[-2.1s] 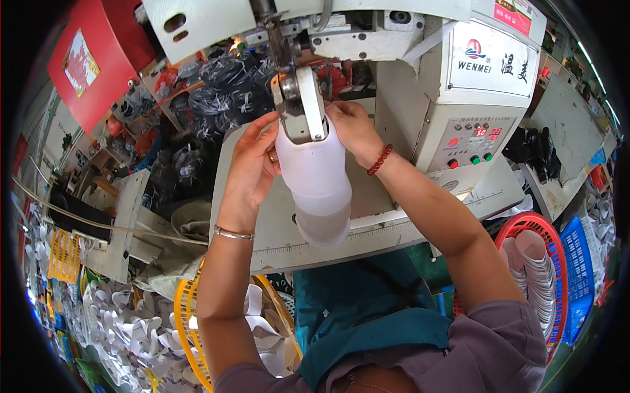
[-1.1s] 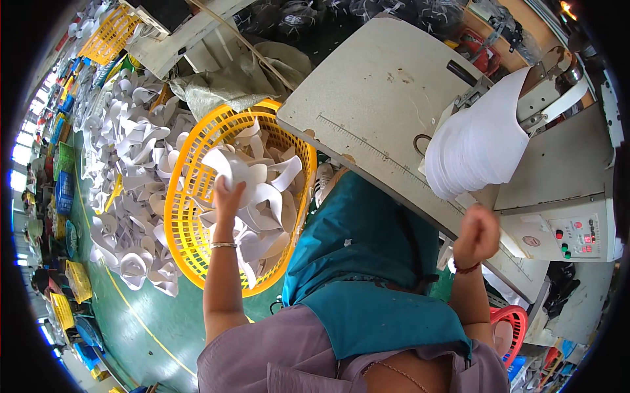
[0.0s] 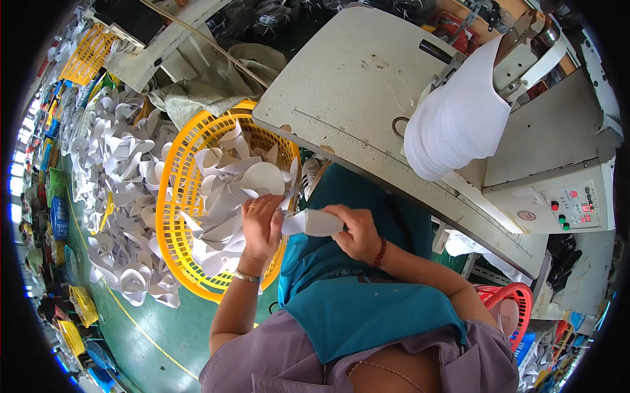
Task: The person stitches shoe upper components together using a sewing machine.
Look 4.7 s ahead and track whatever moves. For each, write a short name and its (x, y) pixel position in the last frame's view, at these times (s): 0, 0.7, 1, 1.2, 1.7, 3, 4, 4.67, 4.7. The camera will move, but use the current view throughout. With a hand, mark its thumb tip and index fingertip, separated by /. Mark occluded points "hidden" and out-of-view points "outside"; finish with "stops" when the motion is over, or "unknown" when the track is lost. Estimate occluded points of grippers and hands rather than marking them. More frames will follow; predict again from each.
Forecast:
white shoe upper: (311, 223) (411, 230) (511, 205) (559, 208) (590, 121) (545, 66) (513, 83) (493, 99) (493, 98)
left hand: (283, 216)/(281, 196) (382, 203)/(395, 166) (443, 167)/(477, 126) (497, 133)/(511, 90) outside/(528, 26) outside outside/(483, 9) (476, 54)/(469, 50) (474, 61)/(468, 57)
right hand: (328, 226)/(326, 212) (401, 200)/(397, 172) (473, 174)/(473, 123) (520, 172)/(494, 146) (572, 92)/(564, 90) (553, 49)/(542, 42) (534, 56)/(518, 53) (525, 76)/(508, 69) (526, 79)/(508, 72)

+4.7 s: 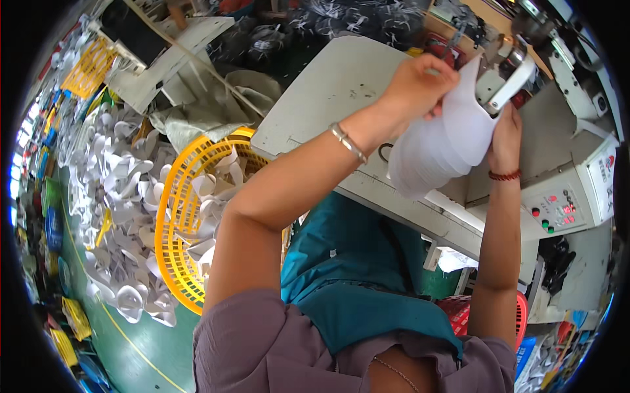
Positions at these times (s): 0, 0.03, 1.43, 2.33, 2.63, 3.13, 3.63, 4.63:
white shoe upper: hidden hidden (279, 215) (299, 232) (307, 227) (308, 224) (327, 229) (364, 242)
left hand: (452, 82)/(447, 79) (450, 90)/(445, 86) (252, 244)/(249, 233) (279, 252)/(283, 226) (281, 252)/(282, 233) (294, 268)/(297, 272) (268, 227)/(262, 226) (277, 234)/(284, 217)
right hand: (502, 96)/(486, 90) (503, 98)/(487, 93) (281, 229)/(291, 196) (304, 247)/(302, 244) (312, 229)/(312, 240) (324, 202)/(328, 214) (339, 227)/(335, 237) (391, 250)/(383, 244)

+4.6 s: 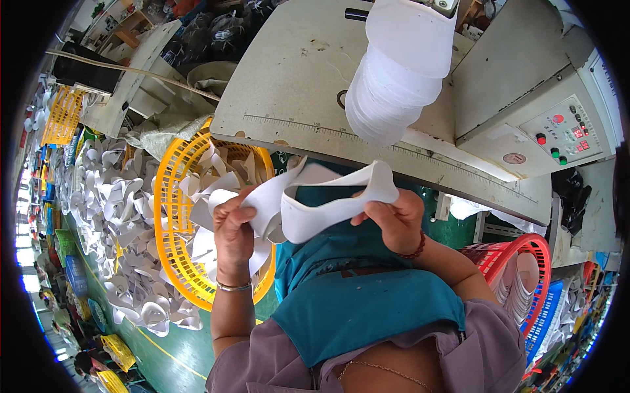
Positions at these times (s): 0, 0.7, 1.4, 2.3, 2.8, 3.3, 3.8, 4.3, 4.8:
white shoe upper: (335, 204) (407, 191) (462, 119) outside outside outside (420, 1) (407, 19) (404, 37)
white shoe upper: (268, 201) (244, 70) (307, 45) stops
left hand: (247, 214)/(251, 194) (250, 109)/(250, 96) (385, 92)/(418, 115) outside outside outside outside outside outside
right hand: (370, 209)/(358, 203) (418, 203)/(409, 177) (452, 113)/(422, 116) outside outside outside outside outside outside/(434, 9)

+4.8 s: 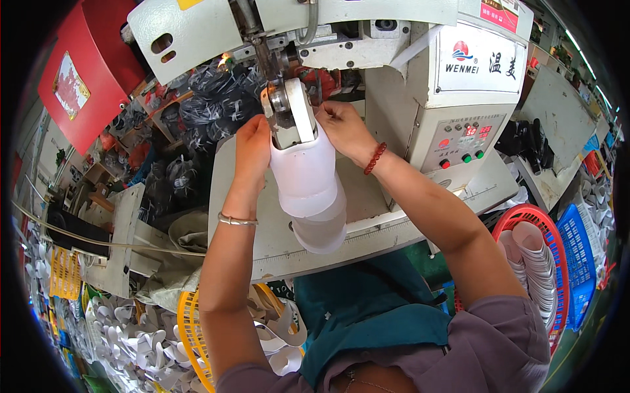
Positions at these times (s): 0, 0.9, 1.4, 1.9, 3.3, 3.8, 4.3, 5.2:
white shoe upper: (303, 167) (291, 189) (304, 196) stops
white shoe upper: (244, 228) (244, 228) (220, 238) (287, 208) (288, 109) (289, 124) (290, 131) (295, 159)
left hand: (264, 117)/(279, 122) (213, 234)/(211, 221) (222, 259)/(219, 255) (194, 207)/(213, 193) (242, 97)/(252, 101) (241, 87)/(245, 94) (241, 87)/(246, 92) (252, 104)/(264, 105)
right hand: (313, 110)/(314, 123) (326, 213)/(312, 180) (344, 211)/(332, 186) (260, 230)/(249, 197) (319, 80)/(311, 90) (317, 76)/(311, 86) (317, 77)/(312, 88) (313, 91)/(317, 118)

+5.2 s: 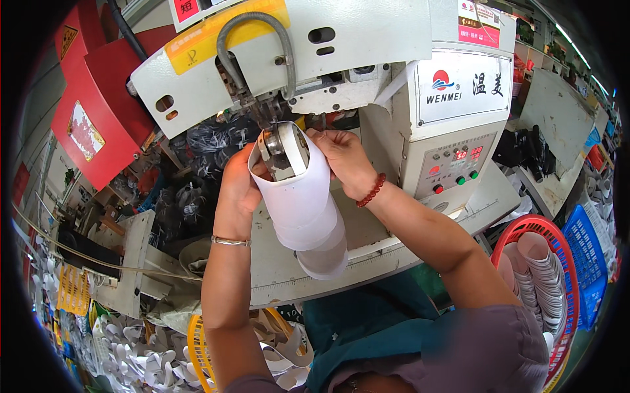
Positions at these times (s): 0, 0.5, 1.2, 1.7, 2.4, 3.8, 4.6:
white shoe upper: (295, 195) (298, 198) (315, 192) (301, 206) stops
white shoe upper: hidden hidden hidden hidden (268, 358) (308, 311) (306, 326)
left hand: (255, 141)/(266, 142) (255, 152)/(255, 138) (292, 175)/(283, 164) (253, 326)/(240, 317) (259, 352)/(251, 346) (289, 360)/(274, 322) (307, 361)/(279, 327)
right hand: (310, 128)/(315, 154) (307, 124)/(305, 143) (340, 151)/(333, 136) (374, 227)/(371, 204) (290, 351)/(278, 343) (328, 296)/(315, 271) (323, 335)/(310, 324)

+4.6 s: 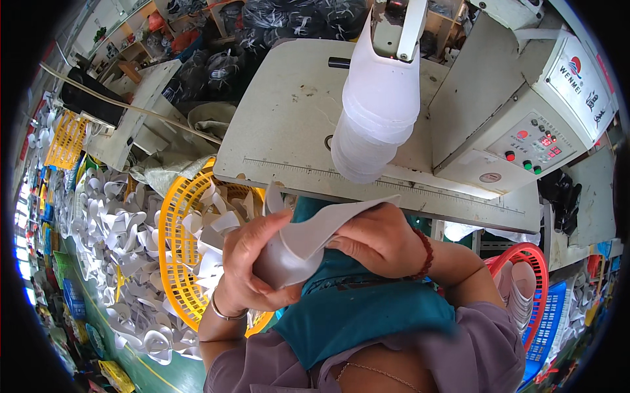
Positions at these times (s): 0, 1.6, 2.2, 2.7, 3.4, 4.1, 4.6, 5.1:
white shoe upper: (320, 226) (422, 37) (404, 23) (397, 27) (395, 39) (386, 64) (386, 68) (384, 88)
white shoe upper: (281, 260) (288, 133) stops
left hand: (298, 274)/(287, 215) outside/(370, 10) outside outside outside outside/(349, 6) (355, 1)/(371, 9) (353, 18)/(366, 28)
right hand: (334, 246)/(325, 226) (463, 27)/(440, 34) (438, 13)/(430, 9) (436, 5)/(427, 10) (437, 7)/(426, 9) (424, 17)/(418, 32) (418, 12)/(409, 28) (422, 39)/(412, 42)

